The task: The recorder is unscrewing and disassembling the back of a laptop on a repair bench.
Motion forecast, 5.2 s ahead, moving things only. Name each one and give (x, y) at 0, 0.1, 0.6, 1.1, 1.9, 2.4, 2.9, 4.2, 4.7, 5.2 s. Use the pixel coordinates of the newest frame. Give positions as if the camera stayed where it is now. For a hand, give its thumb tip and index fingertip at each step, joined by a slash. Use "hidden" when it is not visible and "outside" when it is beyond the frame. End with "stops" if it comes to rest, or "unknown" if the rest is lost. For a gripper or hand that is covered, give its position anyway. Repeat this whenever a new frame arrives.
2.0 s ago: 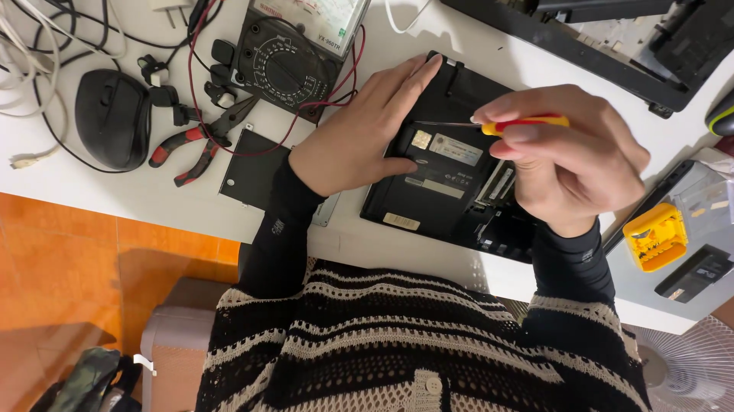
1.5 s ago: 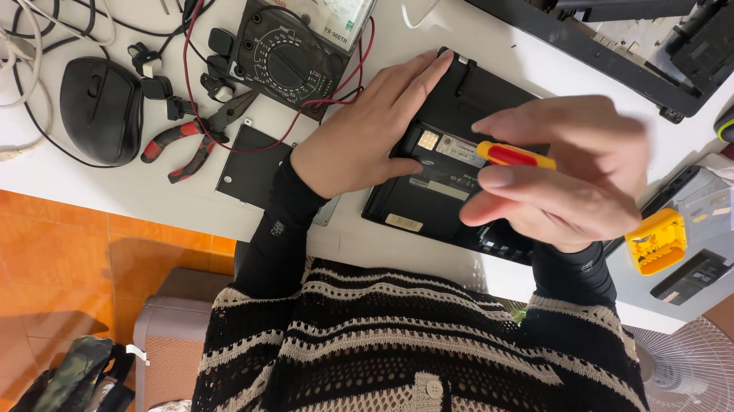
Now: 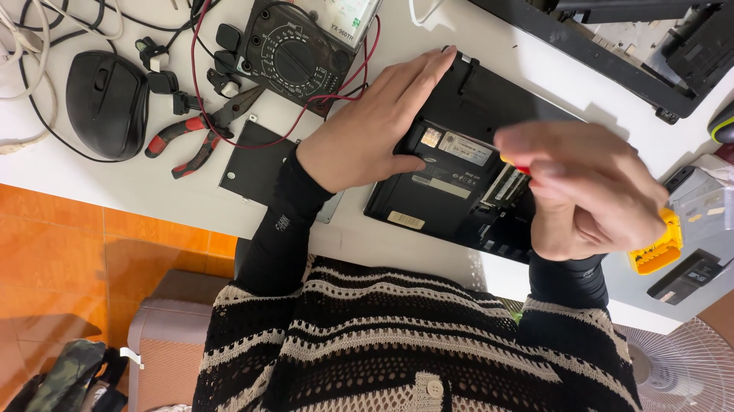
yellow and red screwdriver: (508, 159) (506, 157) (500, 153) (501, 166) (508, 159) (503, 155) hidden (501, 152) (500, 136) (492, 139)
left hand: (421, 168)/(450, 49) (422, 169)/(449, 52) (415, 173)/(444, 71) (421, 160)/(455, 66) (418, 155)/(454, 59) (417, 150)/(459, 55) (416, 153)/(452, 58) (408, 151)/(440, 63) (408, 159)/(437, 68) (414, 162)/(439, 67)
right hand: (526, 164)/(531, 162) (491, 197)/(505, 177) (494, 158)/(493, 133) (482, 174)/(493, 150) (494, 164)/(494, 141) (493, 163)/(496, 144) (491, 169)/(496, 142) (503, 151)/(495, 132) (516, 132)/(503, 102) (492, 138)/(501, 119)

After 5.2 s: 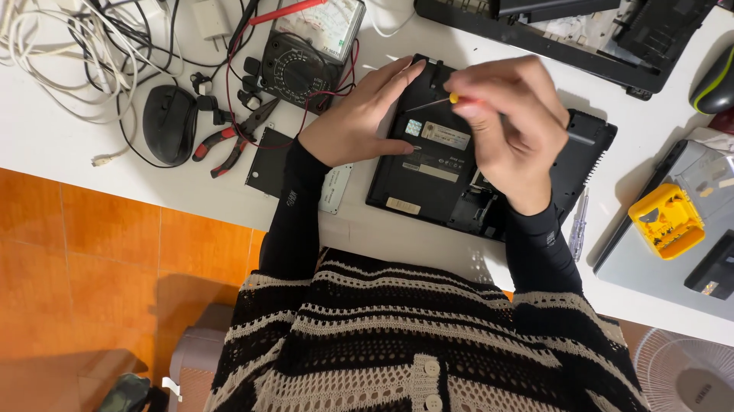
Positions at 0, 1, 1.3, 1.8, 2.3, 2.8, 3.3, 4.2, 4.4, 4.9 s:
yellow and red screwdriver: (452, 100) (468, 90) (474, 91) (651, 120) outside outside outside outside stops
left hand: (412, 154)/(421, 63) (407, 151)/(418, 56) (405, 152)/(415, 56) (407, 150)/(422, 58) (410, 136)/(425, 48) stops
right hand: (451, 99)/(457, 81) (478, 91)/(490, 77) (490, 97)/(508, 80) (686, 139)/outside outside outside outside outside stops

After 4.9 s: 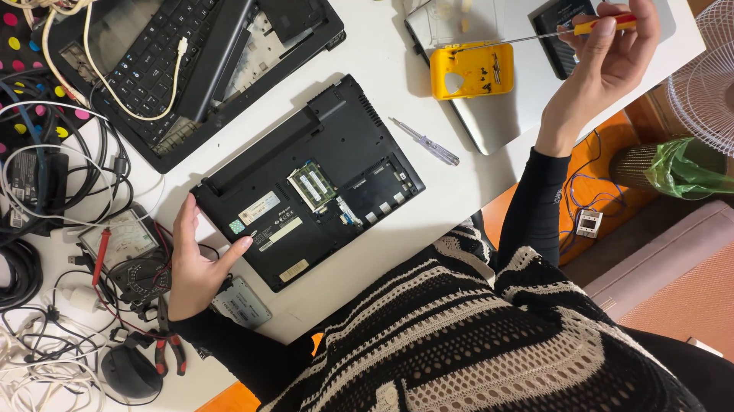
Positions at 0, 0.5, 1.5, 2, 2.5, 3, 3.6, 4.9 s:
yellow and red screwdriver: (571, 31) (574, 33) (574, 34) (573, 34) (576, 37) (576, 39) (569, 40) (556, 44)
right hand: (610, 20)/outside (613, 26)/outside (612, 27)/(639, 2) (607, 23)/(636, 1) (611, 25)/(637, 6) (612, 25)/(635, 7) (604, 28)/(623, 9) (577, 32)/(621, 6)

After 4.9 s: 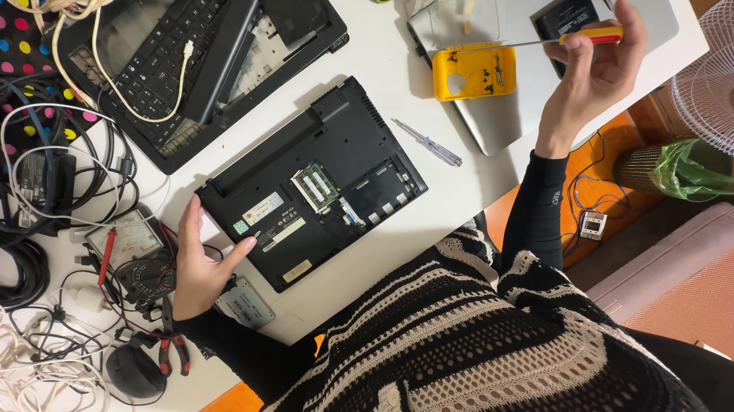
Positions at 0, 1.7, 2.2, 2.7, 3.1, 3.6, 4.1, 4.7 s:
yellow and red screwdriver: (557, 40) hidden (348, 215) (318, 280) (306, 301) (262, 353) (253, 311) (251, 319)
left hand: (250, 240)/(195, 196) (233, 226)/(182, 191) (220, 218)/(181, 199) (217, 218)/(198, 206) (217, 220)/(193, 208) (222, 218)/(198, 204) (226, 210)/(213, 202) (233, 197)/(225, 191)

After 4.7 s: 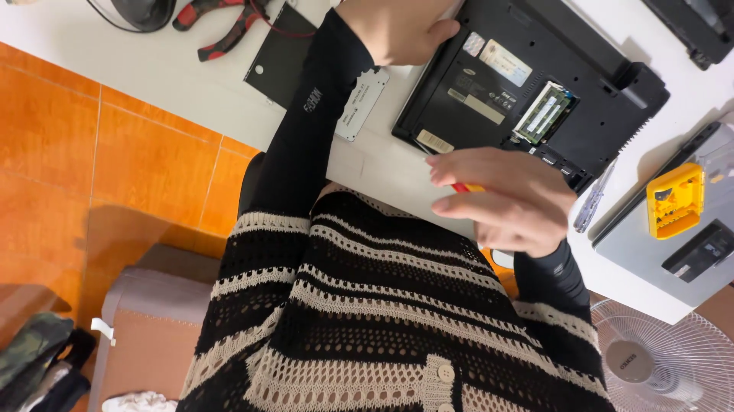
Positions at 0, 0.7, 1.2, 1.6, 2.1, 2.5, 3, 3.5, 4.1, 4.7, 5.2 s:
yellow and red screwdriver: (461, 187) (428, 207) (437, 216) (444, 224) (402, 189) hidden hidden hidden hidden hidden (470, 142)
left hand: (450, 27)/(447, 9) (437, 16)/outside (438, 4)/outside (441, 5)/outside outside (435, 7)/outside (403, 56)/(453, 17) (394, 113)/outside (422, 71)/outside (416, 79)/outside (405, 78)/outside
right hand: (454, 191)/(442, 195) (395, 256)/(381, 245) (395, 223)/(374, 215) (430, 263)/(415, 242) (390, 234)/(371, 216) (393, 213)/(400, 185) (430, 163)/(436, 137) (466, 162)/(461, 134) (462, 187)/(447, 180) (452, 187)/(436, 172) (457, 180)/(448, 173)

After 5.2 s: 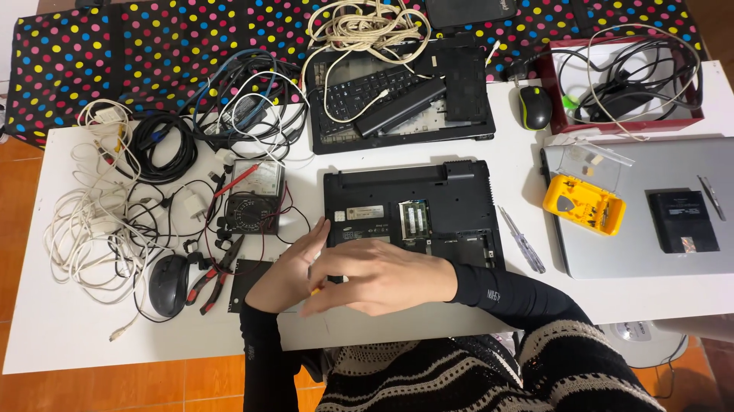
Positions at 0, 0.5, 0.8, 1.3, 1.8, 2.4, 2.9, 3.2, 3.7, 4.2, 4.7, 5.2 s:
yellow and red screwdriver: (315, 291) hidden hidden hidden hidden hidden hidden hidden (358, 263) (363, 259) (385, 241) (620, 192)
left hand: (334, 286)/(328, 219) (336, 273)/(327, 217) (339, 277)/(332, 221) (339, 278)/(333, 218) (342, 284)/(334, 218) (347, 286)/(335, 218) (345, 281)/(336, 217) (347, 283)/(339, 216) (352, 292)/(341, 222) (350, 296)/(340, 224) (351, 297)/(340, 224) (346, 302)/(341, 234)
right hand: (332, 314)/(308, 310) (330, 309)/(308, 298) (333, 318)/(309, 301) (333, 315)/(311, 304) (333, 311)/(313, 301) (337, 304)/(315, 297) (350, 309)/(329, 296) (363, 297)/(343, 285) (361, 273)/(347, 259) (367, 264)/(365, 250) (397, 242)/(398, 222) (650, 191)/(685, 173)

